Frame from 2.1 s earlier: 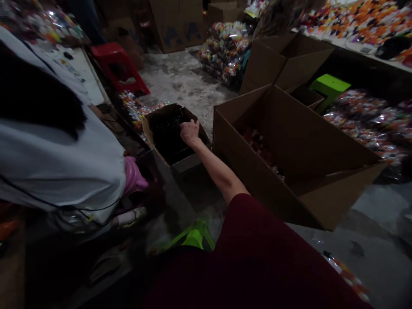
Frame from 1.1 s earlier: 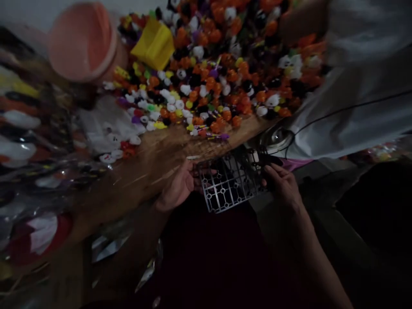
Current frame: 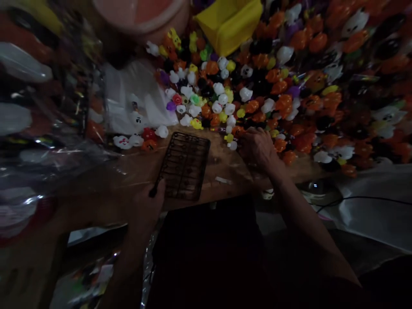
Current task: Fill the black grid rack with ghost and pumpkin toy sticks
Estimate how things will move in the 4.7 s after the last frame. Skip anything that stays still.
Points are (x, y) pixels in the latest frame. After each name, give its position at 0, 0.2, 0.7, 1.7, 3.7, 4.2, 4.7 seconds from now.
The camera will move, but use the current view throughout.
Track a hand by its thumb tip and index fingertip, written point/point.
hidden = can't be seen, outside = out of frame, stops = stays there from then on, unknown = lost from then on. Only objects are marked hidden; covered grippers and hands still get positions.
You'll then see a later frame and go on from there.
black grid rack: (184, 166) (190, 162) (190, 164) (190, 169) (199, 171) (199, 171) (202, 168)
white ghost toy stick: hidden hidden hidden hidden hidden (400, 43) (260, 122)
orange pumpkin stick with white collar: hidden hidden hidden (257, 102) (205, 143) (202, 162) (198, 180)
right hand: (244, 142)/(242, 142) (246, 140)/(243, 135) (243, 152)/(240, 143) (251, 96)/(244, 99) outside (374, 80)/(357, 83) (251, 145)/(249, 148)

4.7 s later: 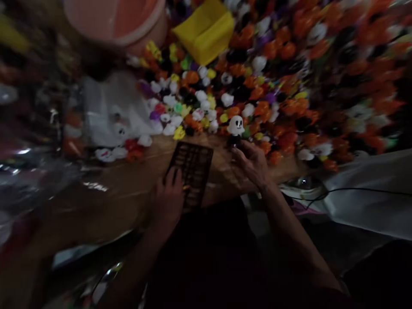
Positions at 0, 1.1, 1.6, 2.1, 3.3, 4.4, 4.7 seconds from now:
black grid rack: (190, 174) (210, 177) (211, 177) (205, 178) (203, 174) stops
white ghost toy stick: (236, 127) (202, 133) (188, 134) (184, 141) (181, 136) (183, 140) (183, 140)
orange pumpkin stick with white collar: (185, 188) (187, 216) (190, 216) (166, 150) (159, 142) (151, 200) (173, 194)
left hand: (175, 189)/(178, 172) (182, 207)/(194, 197) (190, 210)/(200, 200) (185, 148)/(183, 141) (187, 139)/(182, 145) (140, 157)/(164, 152) unknown
right hand: (230, 149)/(230, 152) (194, 147)/(199, 148) (181, 147)/(186, 150) (184, 151)/(183, 151) (185, 148)/(184, 155) (169, 183)/(163, 179) (195, 184)/(190, 184)

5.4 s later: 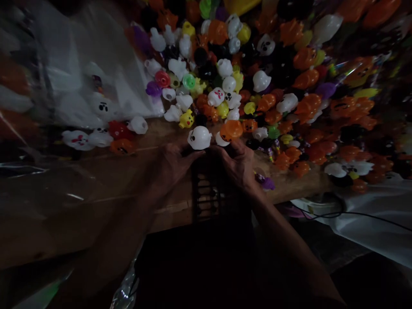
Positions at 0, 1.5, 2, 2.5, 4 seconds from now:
black grid rack: (216, 185) hidden hidden (229, 187) (225, 188)
orange pumpkin stick with white collar: (230, 130) (212, 145) (222, 142) stops
orange pumpkin stick with purple collar: hidden hidden hidden (311, 83) (219, 151)
right hand: (215, 148)/(212, 146) (206, 158)/(208, 157) (319, 116)/(309, 105) (331, 76)/(328, 71) (196, 172)/(199, 165)

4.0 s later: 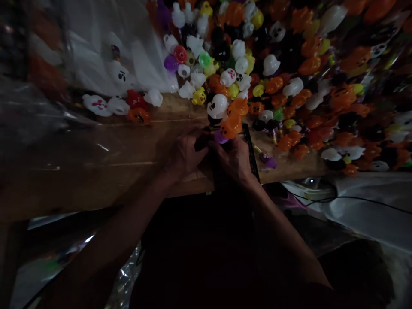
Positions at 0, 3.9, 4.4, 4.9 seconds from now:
orange pumpkin stick with purple collar: (230, 128) (225, 119) stops
black toy stick with green collar: hidden outside outside (306, 101)
right hand: (209, 143)/(211, 139) (396, 65)/(383, 72) outside/(397, 95) (309, 133)/(292, 141)

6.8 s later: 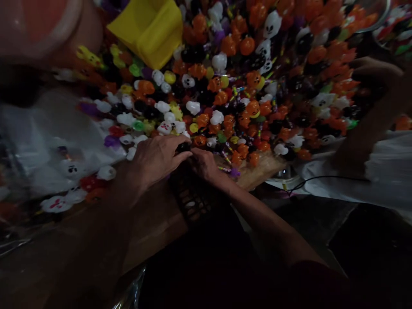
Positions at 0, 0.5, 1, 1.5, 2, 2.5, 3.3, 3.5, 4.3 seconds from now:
white ghost toy stick: hidden hidden hidden (267, 94) (220, 116) (201, 130) (192, 140) (192, 138) (193, 136)
left hand: (188, 151)/(188, 137) (190, 151)/(196, 150) unknown
right hand: (187, 157)/(185, 160) (258, 123)/(251, 124) (316, 88)/(309, 87) (296, 98)/(291, 100) (241, 133)/(232, 127) (197, 149)/(197, 151) (193, 152)/(197, 155) (194, 151)/(197, 155) (210, 151)/(204, 150)

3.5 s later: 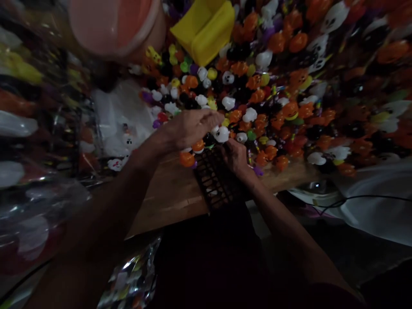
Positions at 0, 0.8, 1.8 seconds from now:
left hand: (219, 114)/(216, 115) (199, 135)/(191, 113) (196, 169)/(194, 167)
right hand: (221, 147)/(223, 151) (236, 148)/(231, 146) (292, 90)/(283, 93)

